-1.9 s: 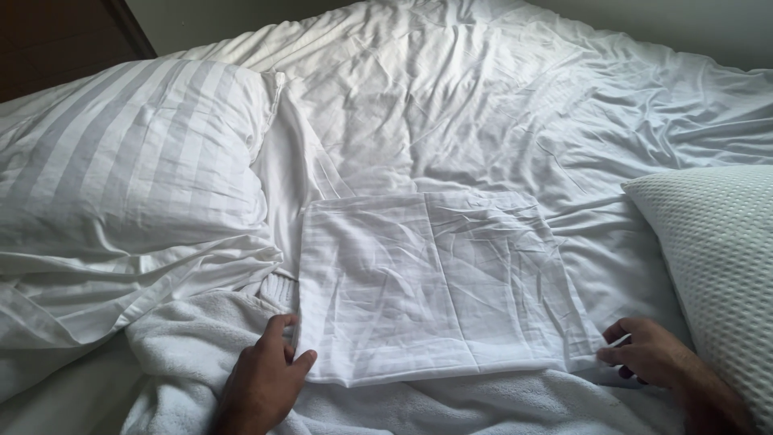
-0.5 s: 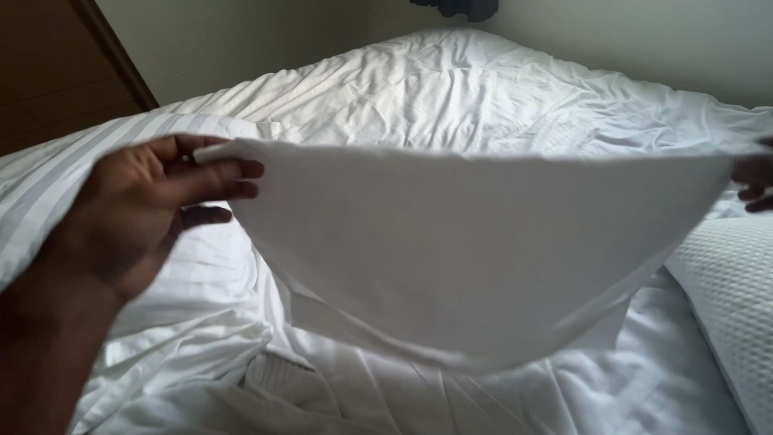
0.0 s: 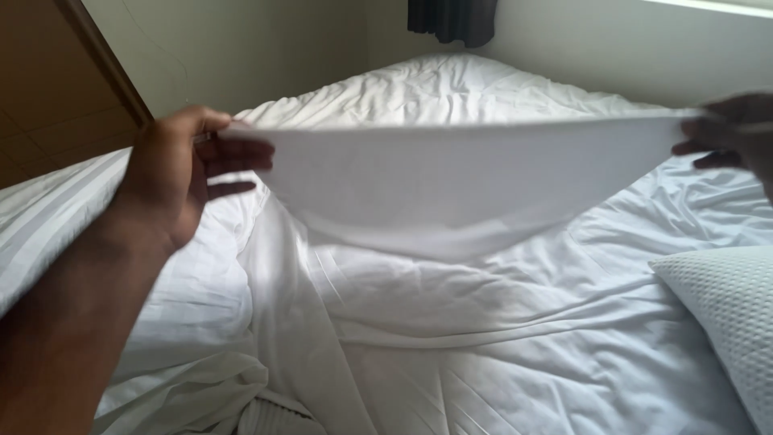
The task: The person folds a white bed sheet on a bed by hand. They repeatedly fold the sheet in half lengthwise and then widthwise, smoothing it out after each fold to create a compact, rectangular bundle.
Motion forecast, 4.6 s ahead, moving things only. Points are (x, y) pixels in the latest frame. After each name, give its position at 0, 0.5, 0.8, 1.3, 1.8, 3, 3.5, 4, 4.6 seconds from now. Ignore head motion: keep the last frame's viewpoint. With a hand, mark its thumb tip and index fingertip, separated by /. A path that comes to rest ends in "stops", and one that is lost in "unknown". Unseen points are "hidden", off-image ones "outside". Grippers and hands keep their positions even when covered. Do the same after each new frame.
white rectangular sheet: (449, 187) (476, 352) (486, 368) stops
left hand: (225, 119)/(251, 135) outside outside outside/(425, 420) outside/(360, 401) (413, 383)/(386, 333) (377, 361)/(335, 325) (442, 342)/(427, 299) (381, 299)/(356, 267)
right hand: (689, 126)/(685, 127) (690, 405)/(682, 386) (713, 434)/(704, 420) outside/(484, 404) outside/(535, 388) (504, 388)/(516, 332) (556, 356)/(579, 309) (474, 342)/(482, 293) (532, 301)/(549, 265)

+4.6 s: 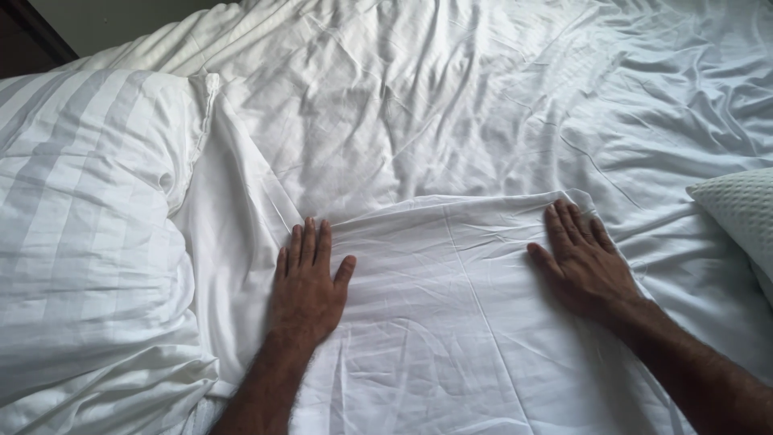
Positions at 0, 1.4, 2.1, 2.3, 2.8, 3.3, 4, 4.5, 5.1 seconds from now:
white rectangular sheet: (477, 326) (477, 326) (477, 326) (477, 326) (477, 326) (477, 326) (477, 326) (463, 307) (450, 183)
left hand: (354, 258)/(323, 221) (326, 243)/(311, 207) (355, 317)/(324, 271) (336, 339)/(303, 290) (369, 430)/(340, 360) outside/(302, 418) (294, 253)/(291, 227) (309, 241)/(303, 226) (184, 62)/(178, 70)
right hand: (533, 249)/(553, 205) (531, 227)/(552, 188) (530, 303)/(541, 248) (569, 312)/(590, 259) (551, 380)/(574, 312) (609, 370)/(652, 333) (589, 243)/(577, 211) (563, 207)/(572, 192) (723, 42)/(723, 39)

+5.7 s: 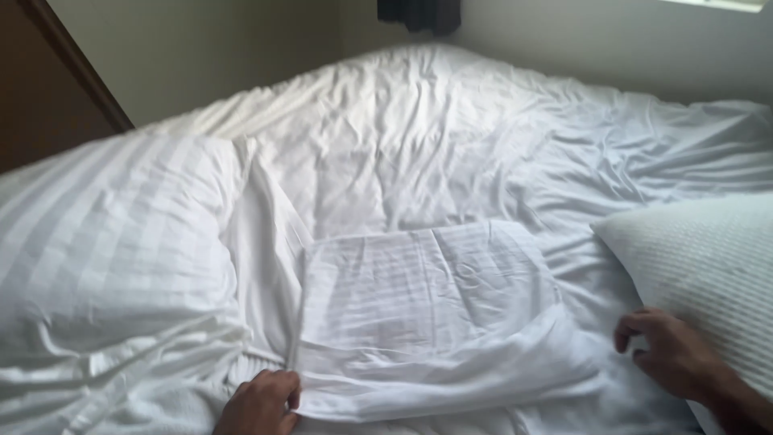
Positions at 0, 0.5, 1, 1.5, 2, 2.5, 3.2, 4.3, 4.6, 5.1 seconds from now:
left hand: (298, 411)/(295, 392) (317, 355)/(325, 327) (317, 346)/(311, 345) (366, 373)/(365, 345) (373, 385)/(345, 324) (411, 408)/(389, 347) (349, 367)/(308, 330) (355, 372)/(318, 333) (337, 358)/(290, 326) (388, 301)/(371, 266)
right hand: (637, 348)/(628, 341) (571, 327)/(560, 316) (561, 317)/(560, 315) (582, 344)/(606, 338) (589, 361)/(599, 349) (442, 391)/(449, 338) (518, 345)/(557, 320) (503, 357)/(545, 330) (522, 336)/(570, 320) (457, 310)/(467, 268)

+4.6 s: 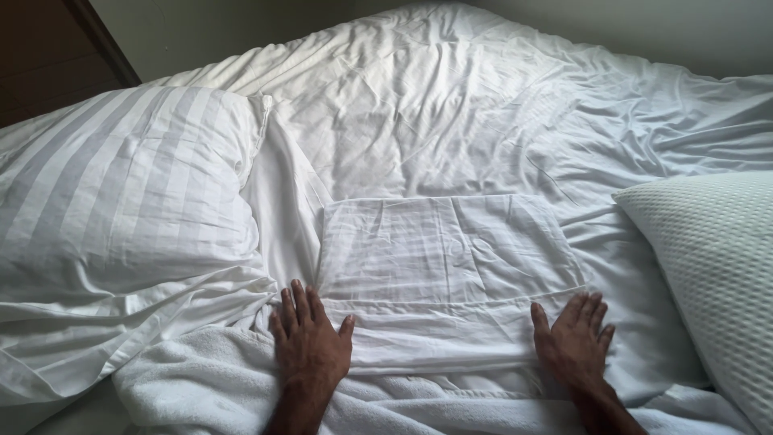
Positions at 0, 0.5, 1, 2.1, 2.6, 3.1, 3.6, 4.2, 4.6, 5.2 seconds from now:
white rectangular sheet: (449, 280) (449, 280) (449, 280) (449, 280) (449, 280) (448, 273) (448, 287) (460, 303) stops
left hand: (355, 315)/(310, 283) (406, 264)/(389, 231) (374, 246)/(350, 214) (379, 207)/(361, 179) (348, 209)/(333, 186) (333, 203)/(328, 191) (319, 227)/(316, 220) (313, 336)/(315, 328) (318, 354)/(318, 344) (330, 285)/(312, 258)
right hand: (534, 305)/(582, 293) (473, 277)/(485, 237) (522, 249)/(543, 218) (497, 214)/(516, 187) (524, 213)/(540, 191) (539, 198)/(532, 175) (576, 229)/(581, 227) (605, 316)/(614, 314) (619, 345)/(624, 341) (610, 261)/(621, 260)

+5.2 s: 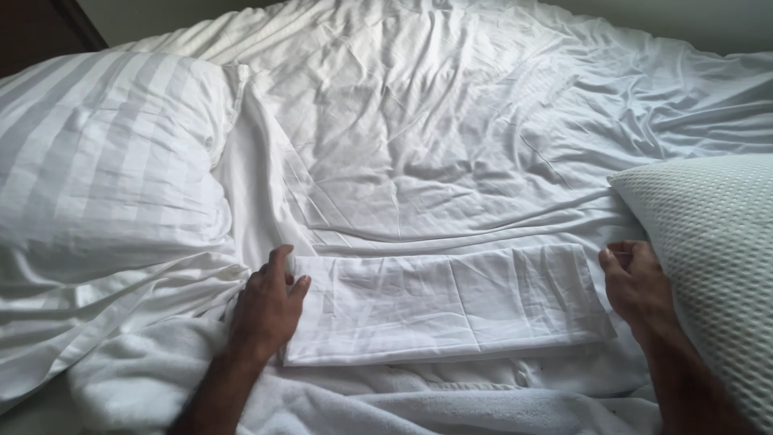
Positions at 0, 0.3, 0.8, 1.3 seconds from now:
white rectangular sheet: (449, 304) (448, 309) (453, 313) (436, 314)
left hand: (307, 282)/(287, 253) (307, 272)/(290, 249) (315, 281)/(304, 255) (382, 312)/(375, 270)
right hand: (601, 253)/(612, 252) (578, 241)/(593, 246) (583, 259)/(589, 253) (460, 292)/(467, 256)

